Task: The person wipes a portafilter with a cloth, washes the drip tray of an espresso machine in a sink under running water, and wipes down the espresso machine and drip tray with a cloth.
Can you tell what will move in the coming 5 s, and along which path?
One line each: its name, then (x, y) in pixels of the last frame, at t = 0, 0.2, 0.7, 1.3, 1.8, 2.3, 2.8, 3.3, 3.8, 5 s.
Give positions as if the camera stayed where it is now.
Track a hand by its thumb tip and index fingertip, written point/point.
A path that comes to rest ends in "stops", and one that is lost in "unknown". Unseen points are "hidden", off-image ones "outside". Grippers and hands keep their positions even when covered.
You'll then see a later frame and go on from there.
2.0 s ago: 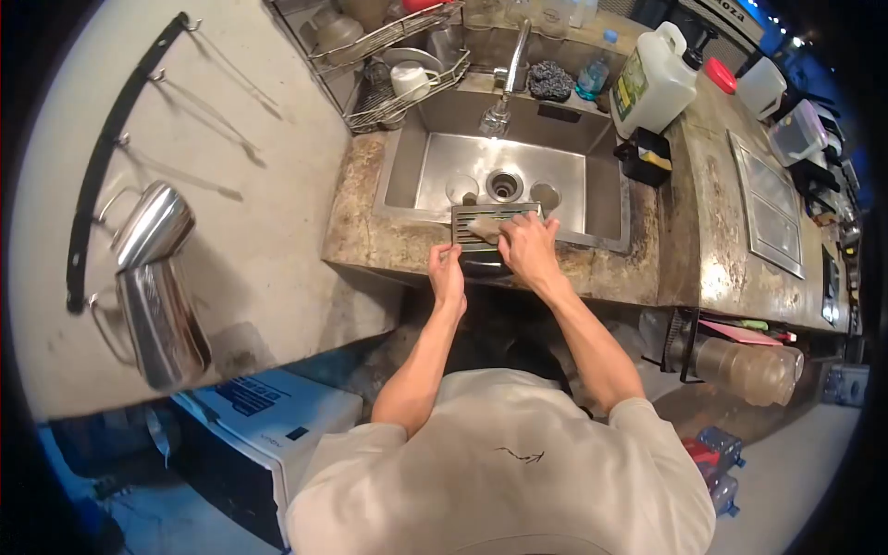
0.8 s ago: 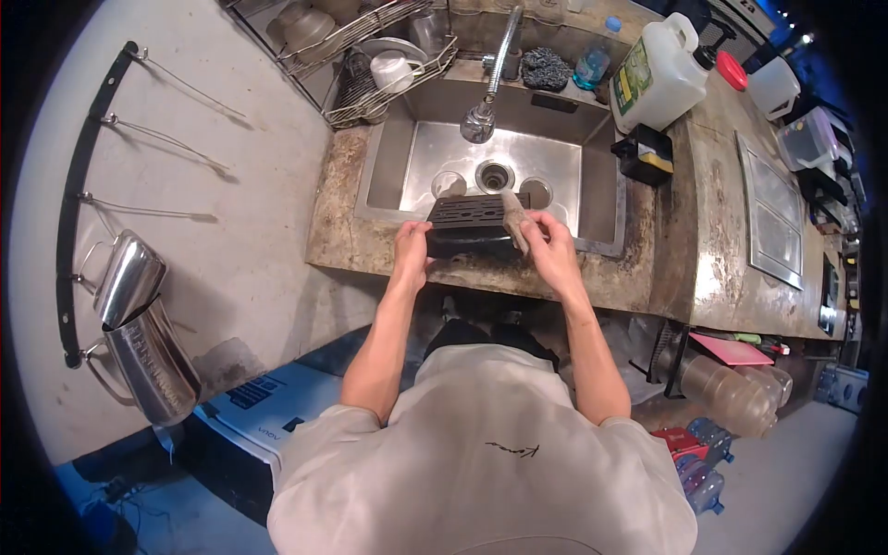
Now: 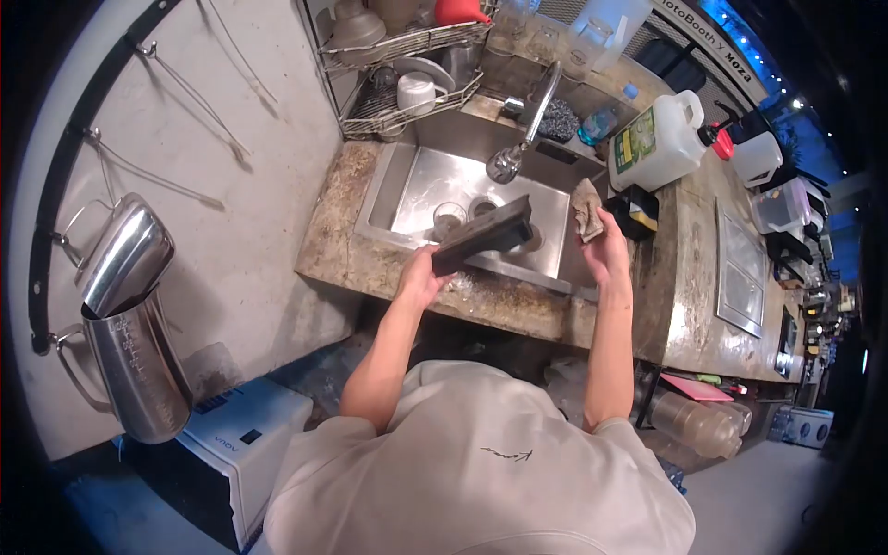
black drip tray with slotted metal grate: (481, 236) (487, 219) (499, 203) (443, 193) (471, 201) (445, 207) (464, 205) (474, 195) (457, 195) (456, 194)
brown cleaning cloth: (587, 210) (570, 167) (531, 127) (471, 189) (475, 183) (502, 190) (504, 188) (512, 196) (489, 184) (461, 127)
left hand: (435, 248)/(438, 245) (443, 232)/(441, 225) (460, 217)/(453, 204) (430, 213)/(419, 203) (452, 219)/(441, 207) (419, 223)/(408, 210) (441, 224)/(429, 212) (450, 218)/(439, 202) (445, 219)/(433, 208) (436, 218)/(422, 201)
right hand: (596, 207)/(584, 204) (578, 165)/(568, 167) (528, 112)/(518, 118) (482, 189)/(479, 190) (476, 170)/(468, 170) (493, 176)/(501, 176) (511, 193)/(504, 182) (514, 193)/(508, 179) (489, 165)/(483, 162) (465, 104)/(463, 107)

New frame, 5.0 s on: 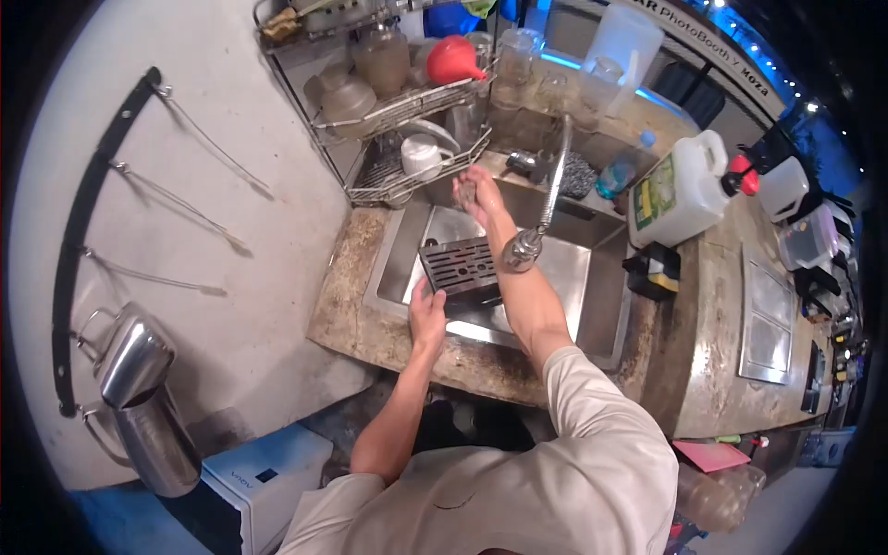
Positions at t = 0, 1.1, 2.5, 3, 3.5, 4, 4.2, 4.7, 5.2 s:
black drip tray with slotted metal grate: (462, 268) (507, 258) (521, 266) (518, 278) (557, 282) (526, 286) (532, 283) (574, 297) (573, 267)
brown cleaning cloth: (468, 193) (542, 267) (498, 255) hidden hidden hidden hidden (547, 277) (566, 263)
chrome faucet with flexible spout: (552, 191) (552, 191) (552, 191) (563, 181) (596, 188) (589, 184) stops
left hand: (441, 294)/(428, 275) (488, 246)/(482, 230) (491, 271)/(482, 255) (485, 271)/(469, 239) (544, 295)/(541, 261) (506, 289)/(494, 276) (512, 287)/(511, 279) (542, 288)/(538, 273) (553, 275)/(543, 259)
right hand: (471, 167)/(469, 171) (538, 251)/(536, 243) (498, 252)/(494, 246) (530, 252)/(541, 241) (589, 263)/(600, 233) (552, 264)/(550, 251) (554, 246)/(555, 239) (562, 254)/(560, 258) (575, 258)/(569, 249)

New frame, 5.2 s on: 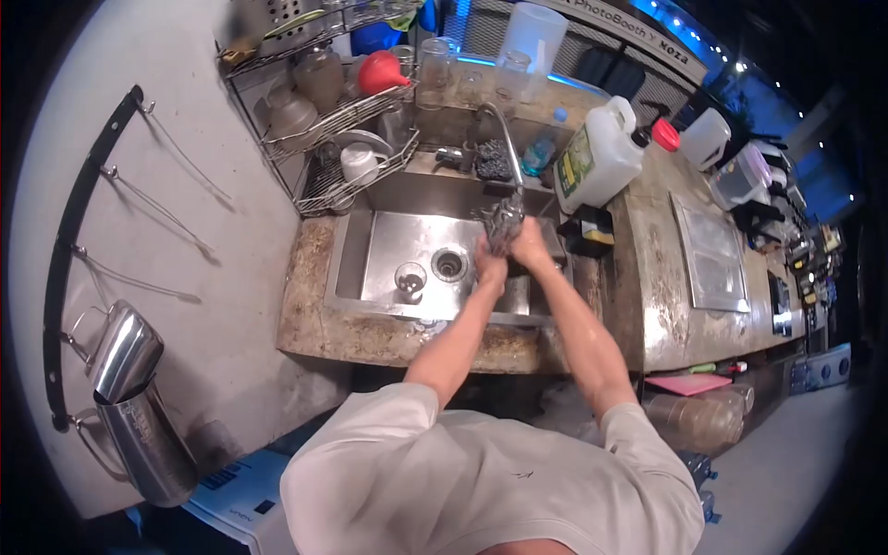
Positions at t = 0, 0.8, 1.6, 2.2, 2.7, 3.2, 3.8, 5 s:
black drip tray with slotted metal grate: (511, 239) (473, 255) (355, 221) (367, 152) (386, 230) (393, 236) (402, 243) (634, 537)
brown cleaning cloth: (502, 233) (477, 236) (440, 165) (440, 214) (453, 260) (467, 270) (490, 286) (646, 542)
left hand: (493, 249)/(482, 237) (453, 260)/(438, 248) (347, 254)/(331, 227) (336, 198)/(339, 153) (376, 255)/(365, 234) (377, 231)/(362, 202) (381, 278)/(369, 252) (611, 538)/(635, 514)
right hand: (509, 226)/(503, 221) (471, 226)/(468, 231) (453, 154)/(440, 150) (446, 186)/(437, 204) (447, 233)/(439, 248) (447, 195)/(447, 201) (489, 289)/(488, 268) outside/(659, 538)

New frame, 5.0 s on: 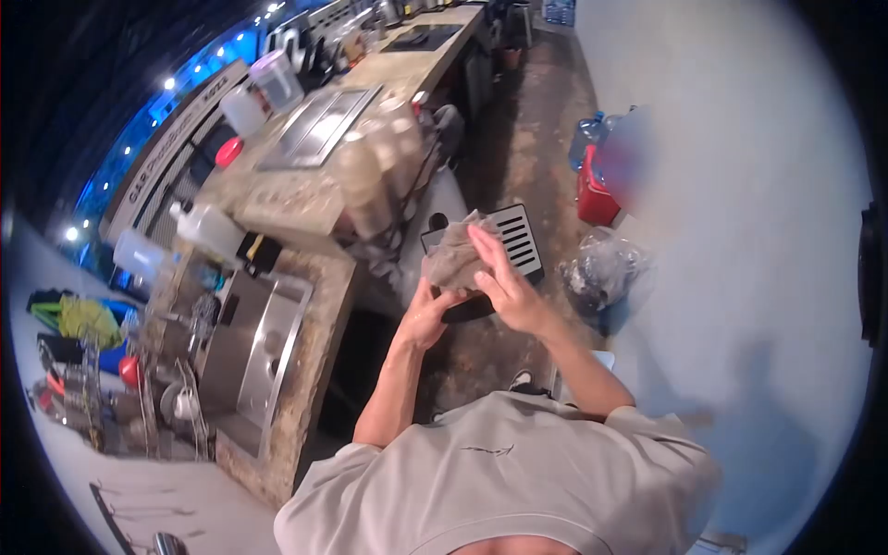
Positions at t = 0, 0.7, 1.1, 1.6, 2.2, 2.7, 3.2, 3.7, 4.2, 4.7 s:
black drip tray with slotted metal grate: (493, 257) (587, 156) (534, 73) (532, 42) (518, 16) outside outside outside outside outside
brown cleaning cloth: (455, 255) (577, 145) (541, 86) (529, 47) (527, 15) (529, 2) outside outside outside hidden
left hand: (464, 295)/(457, 257) (574, 196)/(550, 167) (529, 94)/(513, 77) (531, 59)/(522, 47) (514, 24)/(511, 18) (514, 5)/(513, 1) outside outside outside outside
right hand: (480, 277)/(471, 231) (581, 157)/(586, 131) (533, 105)/(531, 87) (530, 42)/(539, 28) (530, 16)/(524, 13) (533, 1)/outside outside outside outside/(437, 0) outside

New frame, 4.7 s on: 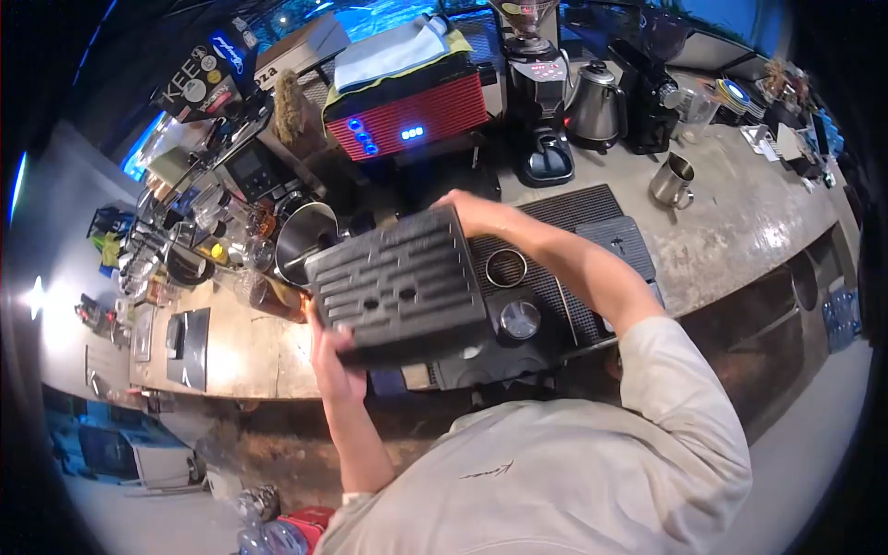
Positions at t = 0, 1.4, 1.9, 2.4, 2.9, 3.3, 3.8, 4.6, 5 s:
black drip tray with slotted metal grate: (398, 287) (419, 187) stops
brown cleaning cloth: hidden (425, 188) (452, 191) (462, 199) (444, 187) (457, 200) (488, 189) (401, 225) (419, 212)
left hand: (344, 340)/(321, 295) (418, 225)/(406, 210) (428, 221)/(403, 201) (437, 222)/(426, 200) (434, 208)/(433, 190) (421, 225)/(407, 203) (422, 229)/(403, 214) (384, 292)/(373, 266) (383, 234)/(388, 213)
right hand: (448, 227)/(437, 226) (429, 211)/(418, 195) (460, 218)/(447, 195) (471, 204)/(467, 192) (451, 204)/(450, 198) (469, 206)/(465, 200) (499, 195)/(497, 187) (396, 216)/(394, 221) (446, 169)/(427, 184)

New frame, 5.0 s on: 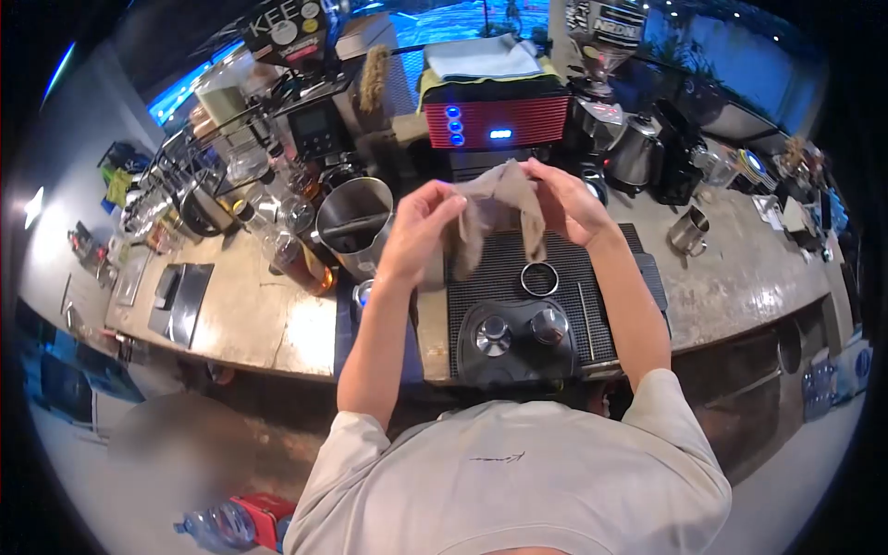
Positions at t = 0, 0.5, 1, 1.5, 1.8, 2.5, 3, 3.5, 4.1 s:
brown cleaning cloth: (499, 201) (489, 223) (505, 220) (496, 213) (511, 195) (494, 251) (508, 186) (516, 176) (507, 181)
left hand: (462, 213)/(468, 196) (436, 208)/(438, 212) (459, 184)/(474, 190) (439, 207)/(441, 189) (436, 195)/(437, 182) (480, 231)/(484, 210) (517, 210)/(510, 188) (520, 194)/(515, 174) (374, 341)/(361, 338)
right hand: (533, 169)/(510, 179) (548, 190)/(541, 194) (559, 170)/(545, 162) (558, 182)/(553, 179) (577, 157)/(575, 154) (602, 247)/(601, 227) (718, 361)/(724, 348) (690, 320)/(690, 306) (491, 207)/(496, 189)

